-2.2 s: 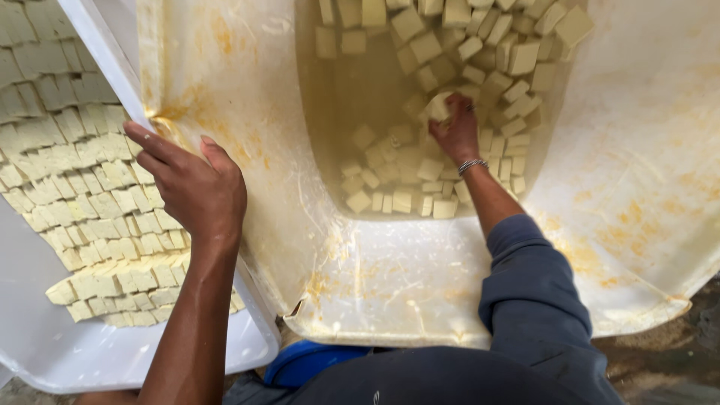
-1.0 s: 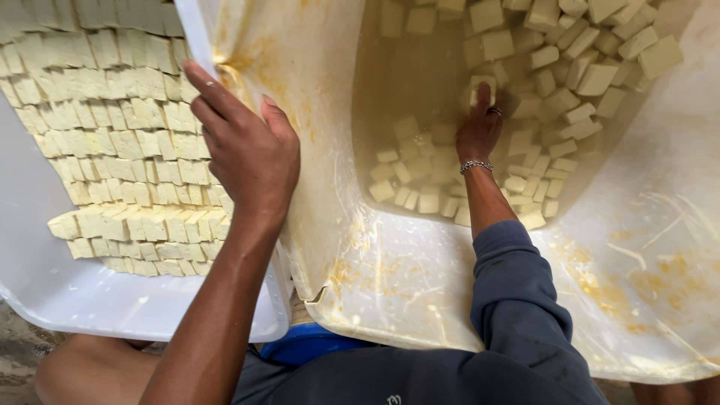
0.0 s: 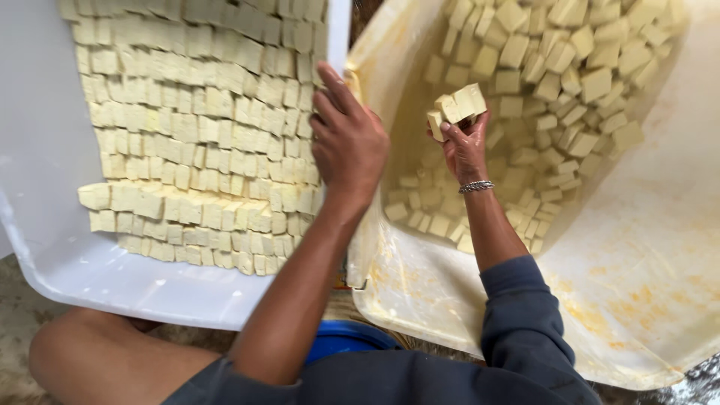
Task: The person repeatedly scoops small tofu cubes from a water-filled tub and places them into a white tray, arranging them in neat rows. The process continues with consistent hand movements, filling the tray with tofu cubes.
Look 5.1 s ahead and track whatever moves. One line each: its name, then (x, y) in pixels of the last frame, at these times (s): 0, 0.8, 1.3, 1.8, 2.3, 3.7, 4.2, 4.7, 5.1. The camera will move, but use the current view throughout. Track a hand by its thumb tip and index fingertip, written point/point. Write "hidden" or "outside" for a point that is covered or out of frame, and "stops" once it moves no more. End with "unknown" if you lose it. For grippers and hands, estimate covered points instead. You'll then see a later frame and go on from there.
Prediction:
bunch of tofu cubes: (456, 109) (203, 191) (232, 203) (238, 206) hidden hidden hidden hidden hidden
bunch of tofu cubes: hidden hidden hidden hidden hidden hidden (456, 157) (466, 160) (470, 170)
left hand: (362, 105)/(315, 63) (131, 188)/(137, 176) (195, 182)/(220, 193) (206, 194)/(225, 203) (221, 186)/(224, 187) (302, 102)/(239, 64) (304, 108)/(248, 72) (301, 108)/(247, 69) (303, 105)/(251, 64)
right hand: (444, 126)/(472, 98) (205, 219)/(190, 166) (251, 217)/(238, 182) (260, 198)/(256, 187) (247, 217)/(231, 200) (475, 157)/(490, 140) (454, 170)/(456, 152) (464, 175)/(465, 157) (462, 184)/(477, 164)

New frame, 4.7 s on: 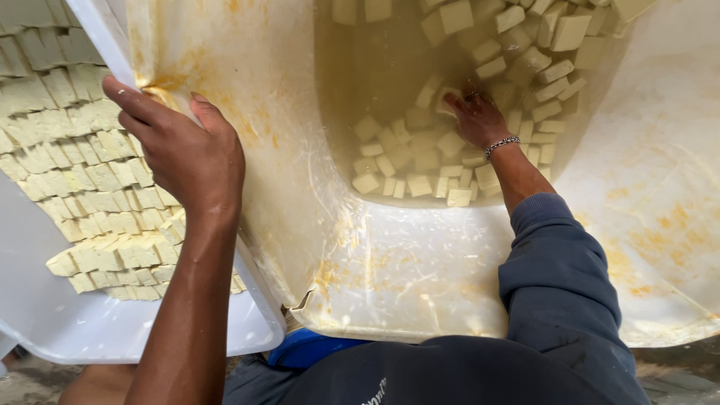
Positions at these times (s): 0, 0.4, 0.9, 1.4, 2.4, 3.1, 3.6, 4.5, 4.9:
bunch of tofu cubes: (449, 102) (451, 114) (446, 134) (331, 176) (86, 281) (21, 279) hidden hidden hidden
left hand: (195, 112)/(100, 92) (195, 109)/(101, 85) (211, 91)/(113, 66) (188, 83)/(90, 60) outside/(54, 267) outside/(30, 251) (29, 110)/outside (45, 44)/outside (75, 55)/outside
right hand: (451, 119)/(447, 99) (446, 132)/(457, 105) (447, 152)/(443, 121) (326, 225)/(348, 123) (110, 261)/(108, 249) (15, 289)/outside (431, 196)/(435, 175) outside outside

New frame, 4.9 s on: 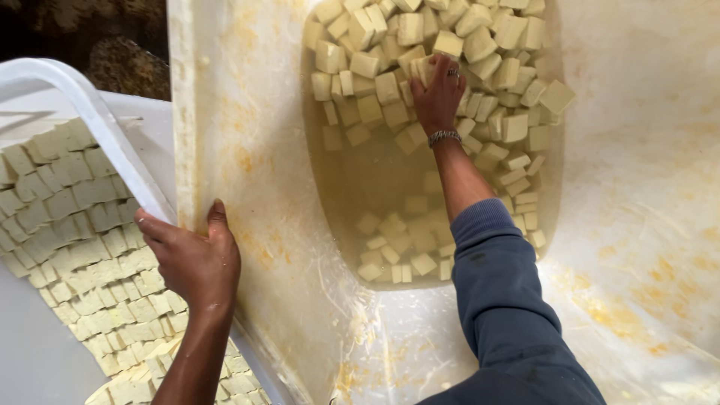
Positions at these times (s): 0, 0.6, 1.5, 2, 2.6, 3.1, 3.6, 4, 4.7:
bunch of tofu cubes: (425, 69) (449, 80) (422, 55) (437, 67) outside (138, 395) (121, 399) outside hidden
left hand: (221, 209)/(137, 215) (227, 203)/(140, 206) (227, 201)/(145, 202) (228, 202)/(148, 202) (33, 372)/(58, 342) outside (64, 389)/(123, 381) (77, 397)/outside (77, 365)/(62, 345)
right hand: (413, 84)/(432, 65) (442, 97)/(452, 71) (414, 77)/(433, 35) (415, 94)/(448, 55) outside/(67, 400) (144, 396)/(111, 375) outside/(118, 375) outside/(136, 378) (286, 395)/(275, 387)

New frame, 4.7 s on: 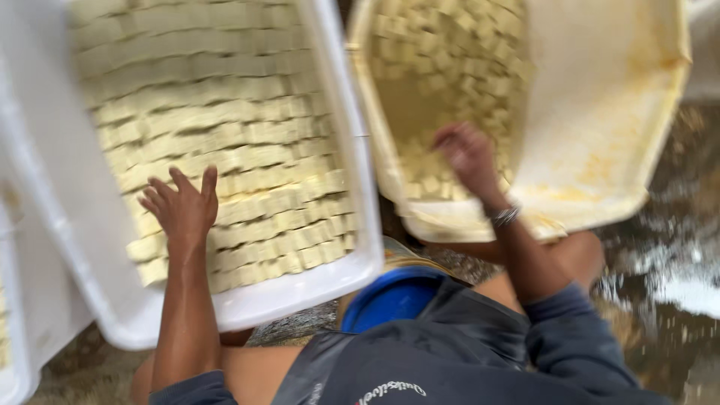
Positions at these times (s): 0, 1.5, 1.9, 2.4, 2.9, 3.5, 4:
bunch of tofu cubes: hidden (418, 85) (443, 49) (437, 44) (431, 20) (425, 72) (428, 219)
left hand: (215, 166)/(175, 163) (356, 63)/(316, 53) (354, 59)/(315, 49) (354, 55)/(317, 41) (362, 56)/(321, 41) (326, 94)/(286, 84) (391, 200)/(409, 198)
right hand: (446, 142)/(438, 138) (415, 92)/(422, 78) (436, 62)/(448, 45) (431, 53)/(442, 39) (421, 34)/(434, 13) (422, 87)/(435, 64) (451, 252)/(459, 223)

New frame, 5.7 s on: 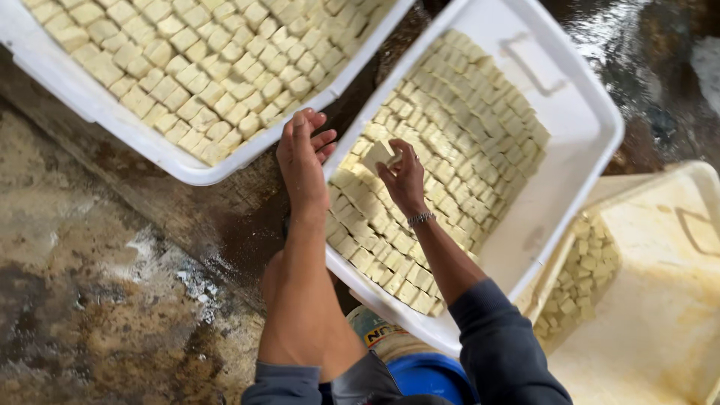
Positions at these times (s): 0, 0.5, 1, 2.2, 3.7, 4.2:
bunch of tofu cubes: (380, 159) (346, 174) hidden hidden hidden hidden
bunch of tofu cubes: hidden hidden hidden hidden (518, 247) (465, 251)
left hand: (300, 116)/(313, 107) (286, 101)/(304, 98) (312, 97)/(323, 95) (546, 213)/(547, 182) (542, 213)/(549, 182) (547, 214)/(555, 183)
right hand: (377, 162)/(390, 140) (349, 173)/(342, 157) (336, 160)/(341, 155) (518, 272)/(519, 267) (504, 249)/(523, 245) (457, 257)/(470, 245)

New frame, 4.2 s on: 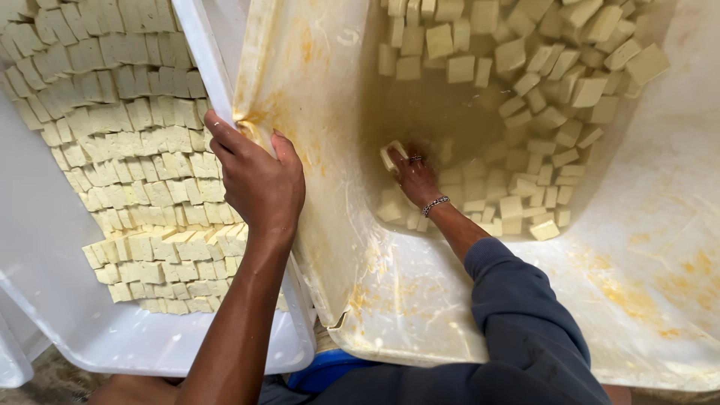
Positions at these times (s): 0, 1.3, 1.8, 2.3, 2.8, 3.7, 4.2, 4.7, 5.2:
bunch of tofu cubes: (394, 156) (213, 203) (238, 222) (266, 214) hidden hidden hidden hidden hidden
bunch of tofu cubes: hidden hidden hidden hidden hidden (545, 65) (540, 53) (530, 16) (467, 27)
left hand: (277, 135)/(203, 111) (194, 163)/(202, 148) (190, 218)/(214, 210) (232, 201)/(262, 216) (179, 189)/(185, 164) (214, 141)/(131, 125) (217, 143)/(134, 130) (227, 141)/(138, 127) (243, 137)/(156, 120)
right hand: (393, 170)/(390, 147) (216, 250)/(197, 139) (272, 224)/(250, 208) (270, 225)/(272, 217) (300, 253)/(286, 227) (532, 75)/(558, 53) (525, 55)/(552, 46) (513, 22)/(552, 9) (462, 44)/(469, 11)

